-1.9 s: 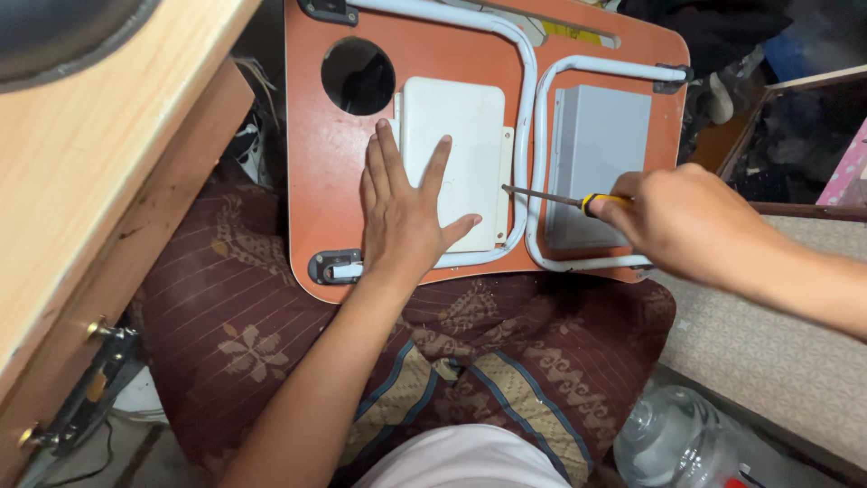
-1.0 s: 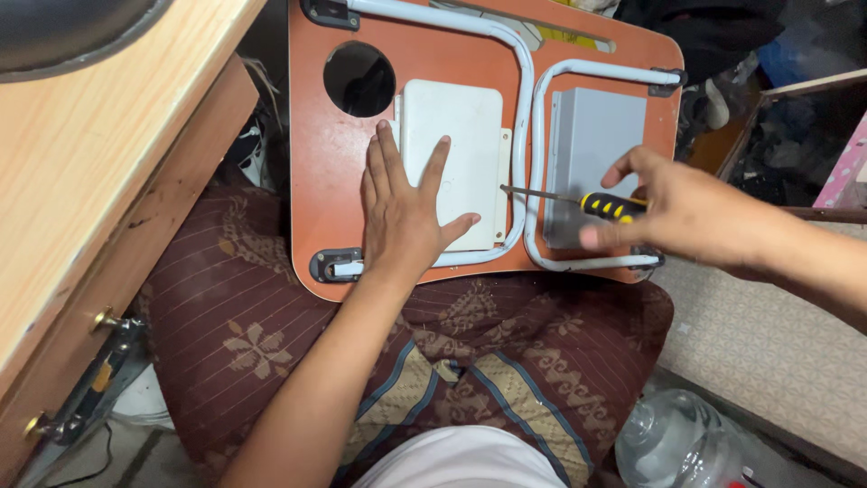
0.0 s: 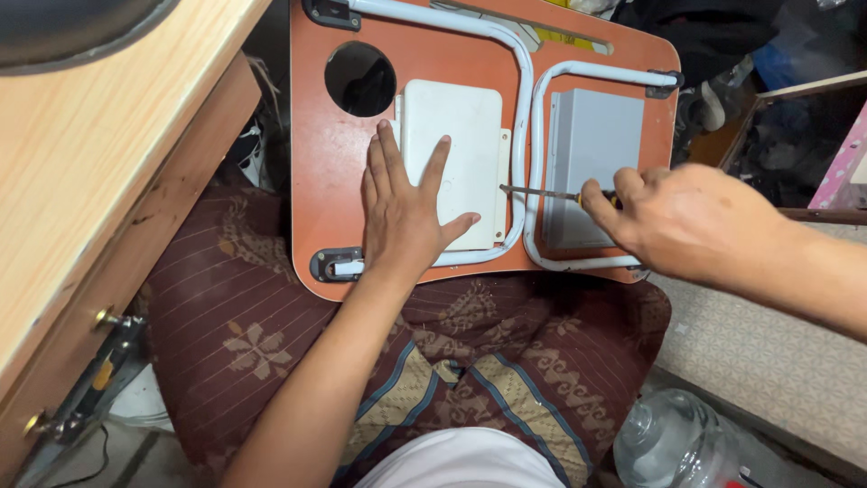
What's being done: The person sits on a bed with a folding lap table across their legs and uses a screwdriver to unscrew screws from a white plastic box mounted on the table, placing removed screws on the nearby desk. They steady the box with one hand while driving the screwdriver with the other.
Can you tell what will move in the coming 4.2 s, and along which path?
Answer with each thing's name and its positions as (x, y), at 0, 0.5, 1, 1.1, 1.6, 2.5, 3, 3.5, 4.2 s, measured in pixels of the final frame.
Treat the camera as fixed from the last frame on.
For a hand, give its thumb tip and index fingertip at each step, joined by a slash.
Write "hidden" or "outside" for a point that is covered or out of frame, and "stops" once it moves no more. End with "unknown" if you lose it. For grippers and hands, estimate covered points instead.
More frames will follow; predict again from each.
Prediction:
yellow and black screwdriver: (577, 198) (578, 202) (578, 204) (577, 204) (575, 193) (567, 193) (570, 196) (598, 171) (527, 186)
left hand: (475, 221)/(443, 139) (475, 221)/(443, 137) (475, 222)/(443, 139) (475, 221)/(443, 138) (475, 219)/(443, 135) (474, 220)/(443, 136) (472, 221)/(442, 138) (439, 195)/(403, 123) (367, 203)/(371, 183)
right hand: (628, 218)/(601, 179) (590, 211)/(610, 205) (617, 223)/(615, 196) (598, 218)/(619, 207) (612, 217)/(600, 183) (606, 219)/(597, 185) (580, 204)/(591, 188) (592, 221)/(621, 203) (514, 217)/(533, 206)

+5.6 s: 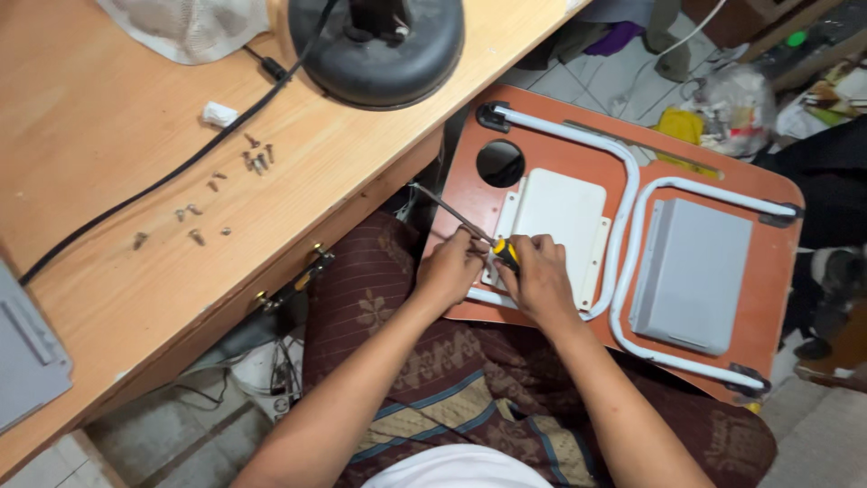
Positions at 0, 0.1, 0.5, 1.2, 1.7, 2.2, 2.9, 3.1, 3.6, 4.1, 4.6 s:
yellow and black screwdriver: (488, 240) (491, 242) (491, 241) (491, 238) (519, 230) (602, 206) (603, 214) (604, 215) (579, 217) (582, 231) (599, 236)
left hand: (476, 257)/(476, 240) (478, 258)/(478, 241) (480, 241)/(489, 221) (499, 195)/(528, 169) (500, 194)/(528, 167) (501, 195)/(525, 171) (501, 194)/(519, 179) (501, 195)/(514, 180) (507, 193)/(512, 189) (480, 207)/(487, 183) (484, 271)/(492, 229)
right hand: (495, 266)/(508, 244) (496, 267)/(509, 243) (497, 266)/(511, 244) (501, 266)/(513, 242) (516, 249)/(532, 231) (588, 233)/(609, 218) (590, 241)/(614, 229) (589, 242)/(613, 230) (569, 245)/(589, 229) (567, 255)/(591, 244) (581, 260)/(604, 254)

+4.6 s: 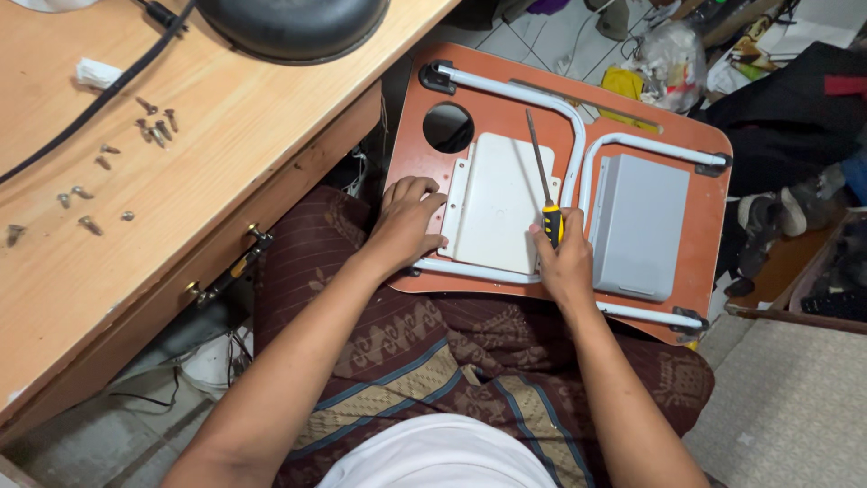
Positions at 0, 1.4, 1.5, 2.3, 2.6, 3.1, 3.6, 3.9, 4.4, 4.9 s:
yellow and black screwdriver: (549, 201) (553, 194) (553, 193) (529, 201) (579, 208) (589, 218) (587, 224) (591, 225) (589, 229) (580, 224)
left hand: (441, 244)/(446, 201) (438, 258)/(444, 199) (438, 258)/(444, 199) (430, 209)/(446, 182) (395, 227)/(404, 208) (126, 111)/(119, 87) (149, 113)/(135, 100) (138, 110)/(124, 102) (88, 137)/(79, 123) (134, 167)/(120, 157)
right hand: (533, 226)/(555, 218) (545, 228)/(558, 215) (546, 229)/(561, 217) (517, 231)/(536, 214) (560, 236)/(576, 224) (568, 246)/(589, 238) (566, 250)/(585, 243) (569, 250)/(589, 243) (566, 254)/(584, 246) (562, 249)/(581, 234)

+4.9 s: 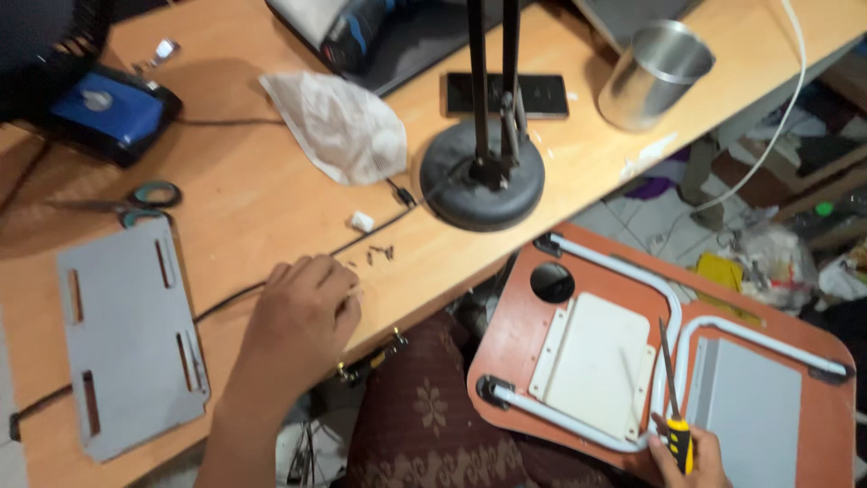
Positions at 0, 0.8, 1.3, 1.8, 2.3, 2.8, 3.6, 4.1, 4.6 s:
yellow and black screwdriver: (675, 412) (613, 467) outside outside (609, 410) (599, 375) (581, 354) (578, 357) (592, 358)
small metal screw: hidden (520, 353) (535, 370) (535, 379) (551, 362) (549, 361) (540, 346) stops
left hand: (354, 296)/(350, 288) (504, 351)/(512, 339) (526, 370)/(537, 371) (525, 375)/(531, 372) (542, 367)/(547, 363) (552, 375)/(553, 364) (537, 362)/(547, 360) stops
right hand: (653, 435)/(675, 423) outside outside outside (643, 482)/(622, 406) (631, 422)/(603, 362) (620, 386)/(584, 352) (615, 377)/(590, 350) (611, 373)/(613, 358)

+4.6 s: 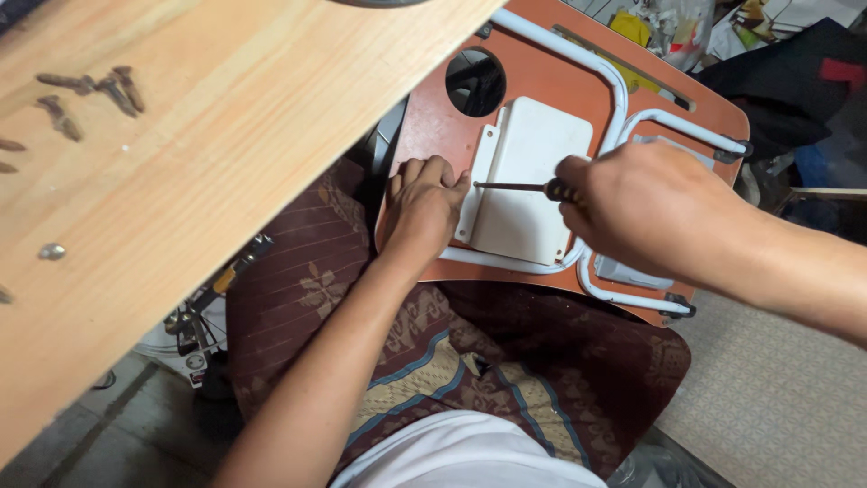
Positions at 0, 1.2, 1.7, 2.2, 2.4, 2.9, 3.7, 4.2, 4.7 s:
yellow and black screwdriver: (546, 188) (574, 204) (560, 215) (573, 211) (565, 210) (566, 198) (567, 202) (563, 192) (563, 201)
left hand: (463, 189)/(471, 188) (477, 213)/(481, 185) (465, 202)/(466, 179) (462, 192)/(467, 180) (475, 201)/(471, 174) (465, 198)/(471, 174) (476, 201)/(479, 170) (478, 193)/(478, 189) (480, 183)/(476, 194)
right hand: (572, 208)/(570, 183) (601, 234)/(602, 198) (569, 216)/(584, 247) (619, 240)/(602, 189) (577, 216)/(587, 230) (633, 235)/(594, 184) (611, 224)/(593, 188) (629, 228)/(589, 181) (590, 233)/(594, 188)

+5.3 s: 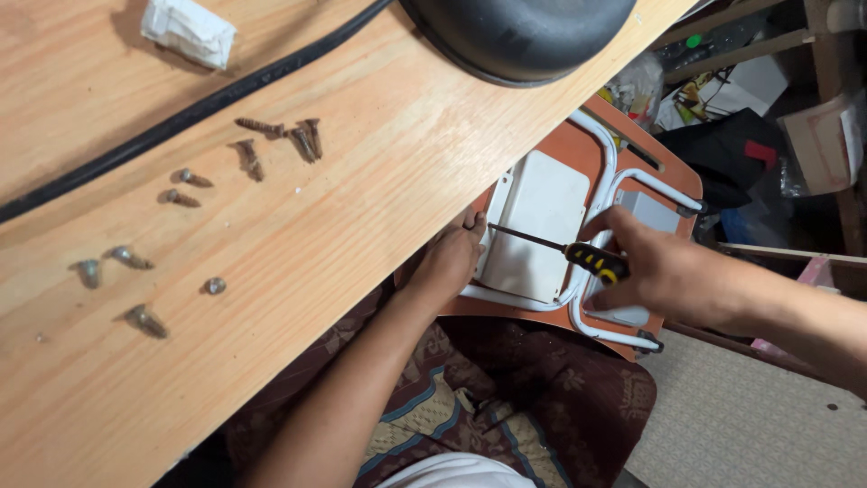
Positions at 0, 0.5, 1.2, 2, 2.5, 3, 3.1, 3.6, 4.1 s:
right hand: (591, 285)/(593, 246) (591, 265)/(595, 261) (590, 258)/(597, 244) (593, 304)/(587, 250) (587, 277)/(595, 259) (578, 269)/(585, 267) (581, 284)/(588, 262) (576, 255)/(580, 256) (579, 273)/(584, 259)

